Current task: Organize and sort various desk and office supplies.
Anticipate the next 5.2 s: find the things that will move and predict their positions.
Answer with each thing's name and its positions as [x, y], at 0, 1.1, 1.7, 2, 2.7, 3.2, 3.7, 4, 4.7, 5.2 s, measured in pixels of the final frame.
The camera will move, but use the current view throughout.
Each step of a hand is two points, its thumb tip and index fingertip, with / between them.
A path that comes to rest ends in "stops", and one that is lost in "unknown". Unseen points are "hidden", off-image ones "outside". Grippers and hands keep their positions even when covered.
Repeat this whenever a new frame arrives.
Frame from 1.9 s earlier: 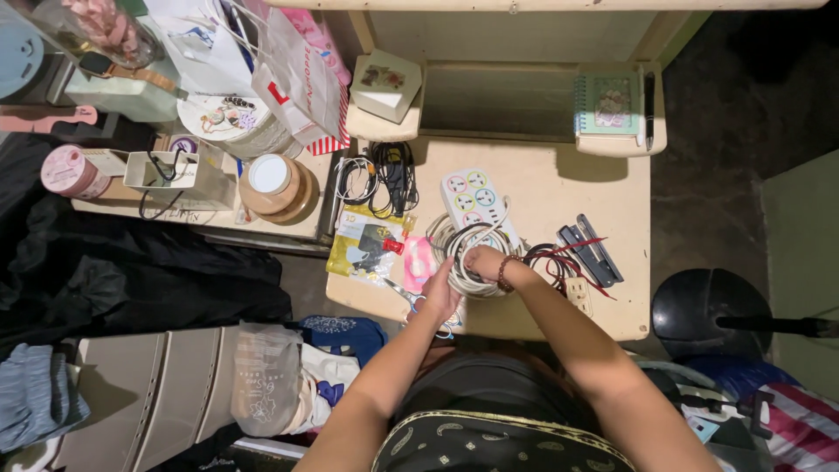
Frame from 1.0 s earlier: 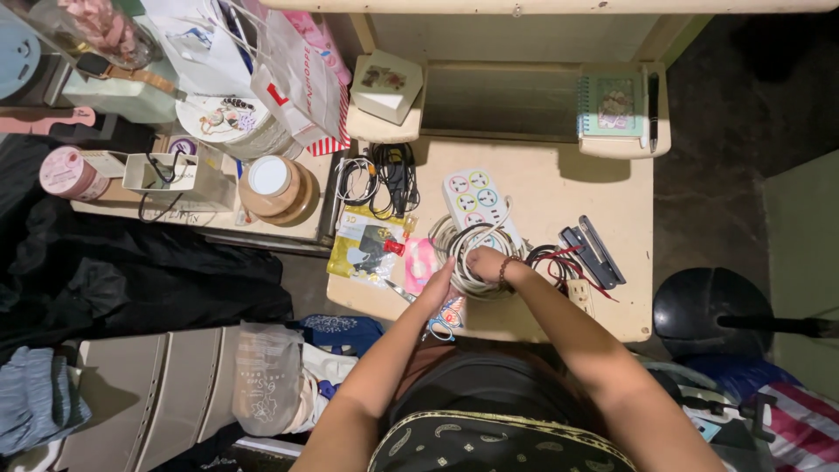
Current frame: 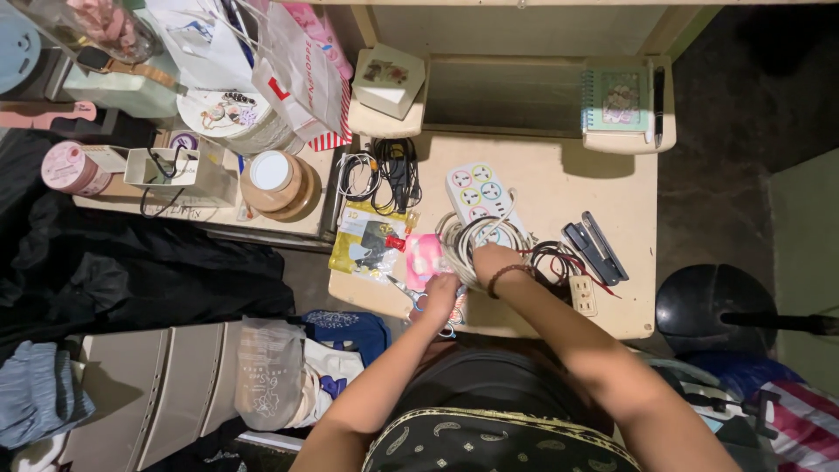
coiled white power strip cord: [482, 249] [482, 261] [486, 261] [488, 262] [495, 268] [495, 270] [489, 270] [475, 276] stops
thin red ribbon: [548, 254] [474, 303] [439, 279] [438, 279] [493, 305] [494, 306] [502, 290] [488, 303] [483, 293] [474, 299]
left hand: [456, 273]/[459, 285] [440, 233]/[433, 225] [506, 300]/[490, 274] [507, 290]/[491, 275] [515, 276]/[497, 283] [504, 273]/[498, 284] [508, 290]/[513, 281] [422, 257]/[419, 264] [432, 277]/[433, 280] [480, 273]/[491, 262]
right hand: [483, 264]/[485, 263] [478, 332]/[475, 332] [493, 310]/[496, 297] [505, 294]/[499, 281] [525, 285]/[503, 277] [521, 288]/[508, 282] [495, 298]/[490, 293] [524, 278]/[509, 276] [524, 270]/[511, 259] [476, 276]/[470, 272]

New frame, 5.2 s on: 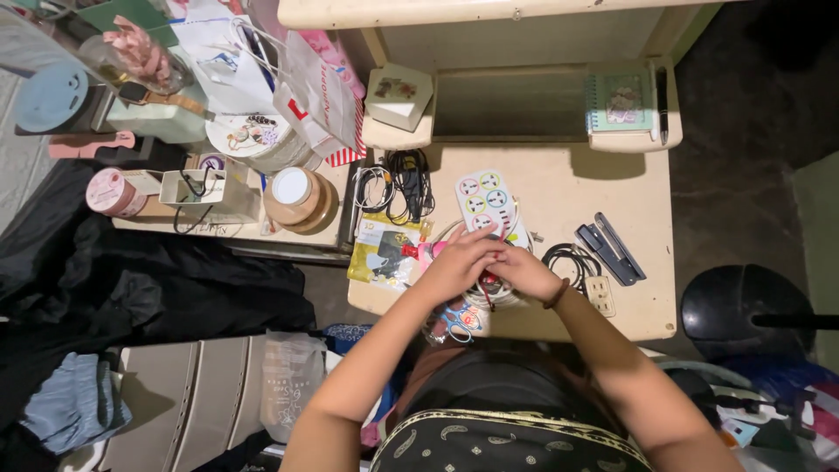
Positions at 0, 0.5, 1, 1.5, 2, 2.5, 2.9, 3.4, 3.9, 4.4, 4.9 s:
thin red ribbon: [486, 287] [482, 281] [477, 273] [470, 271] [475, 294] stops
left hand: [490, 259]/[501, 247] [490, 269]/[493, 245] [466, 252]/[465, 265] [462, 252]/[472, 260] [403, 252]/[409, 252] [460, 293]/[465, 286] [464, 288]/[463, 283] [460, 281]/[459, 279] [435, 271]/[432, 268] [459, 282]/[456, 284] [465, 286]/[466, 289]
right hand: [488, 265]/[482, 262] [492, 252]/[492, 270] [482, 260]/[475, 245] [473, 262]/[464, 250] [535, 314]/[536, 318] [490, 310]/[490, 304] [492, 304]/[490, 295] [499, 306]/[495, 298] [517, 314]/[510, 309] [474, 301]/[472, 309] [478, 307]/[478, 313]

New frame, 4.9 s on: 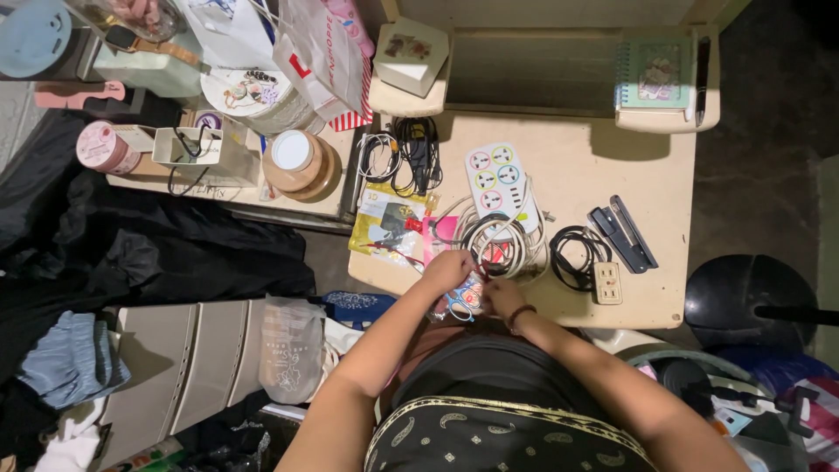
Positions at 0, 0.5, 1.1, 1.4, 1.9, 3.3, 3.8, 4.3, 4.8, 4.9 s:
thin red ribbon: [480, 273] [475, 267] [469, 269] [470, 265] [471, 262] [463, 264] [470, 265] [471, 263] [471, 267] [475, 269]
left hand: [470, 263]/[471, 267] [449, 249]/[446, 252] [452, 243]/[457, 246] [463, 247]/[467, 250] [466, 256]/[471, 249] [466, 264]/[462, 256] [465, 260]/[461, 254] [443, 255]/[440, 248] [439, 249]/[438, 241] [434, 246]/[436, 240]
right hand: [482, 285]/[481, 291] [497, 287]/[508, 288] [477, 247]/[471, 253] [474, 251]/[467, 253] [476, 254]/[466, 247] [469, 268]/[465, 268] [467, 270]/[465, 259] [495, 260]/[498, 261] [516, 285]/[509, 275] [520, 287]/[515, 277]

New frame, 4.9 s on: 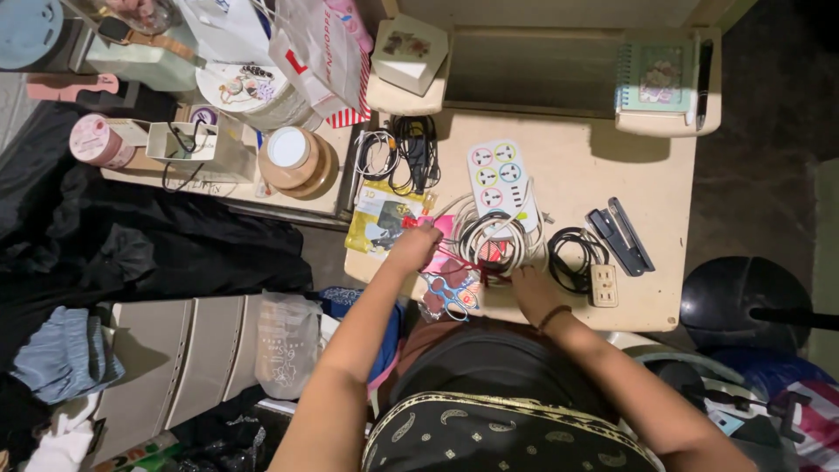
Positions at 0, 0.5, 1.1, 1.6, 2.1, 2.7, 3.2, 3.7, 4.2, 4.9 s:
left hand: [436, 244]/[437, 238] [449, 233]/[451, 238] [443, 231]/[445, 234] [446, 228]/[446, 235] [442, 216]/[443, 223] [471, 264]/[474, 261] [468, 264]/[473, 263] [456, 261]/[454, 251] [463, 248]/[460, 245] [447, 237]/[445, 236]
right hand: [521, 286]/[516, 277] [511, 269]/[508, 269] [521, 283]/[509, 277] [506, 258]/[500, 268] [505, 242]/[502, 250] [498, 279]/[501, 276] [540, 298]/[541, 292] [510, 291]/[516, 288] [522, 278]/[524, 277] [532, 280]/[529, 277]

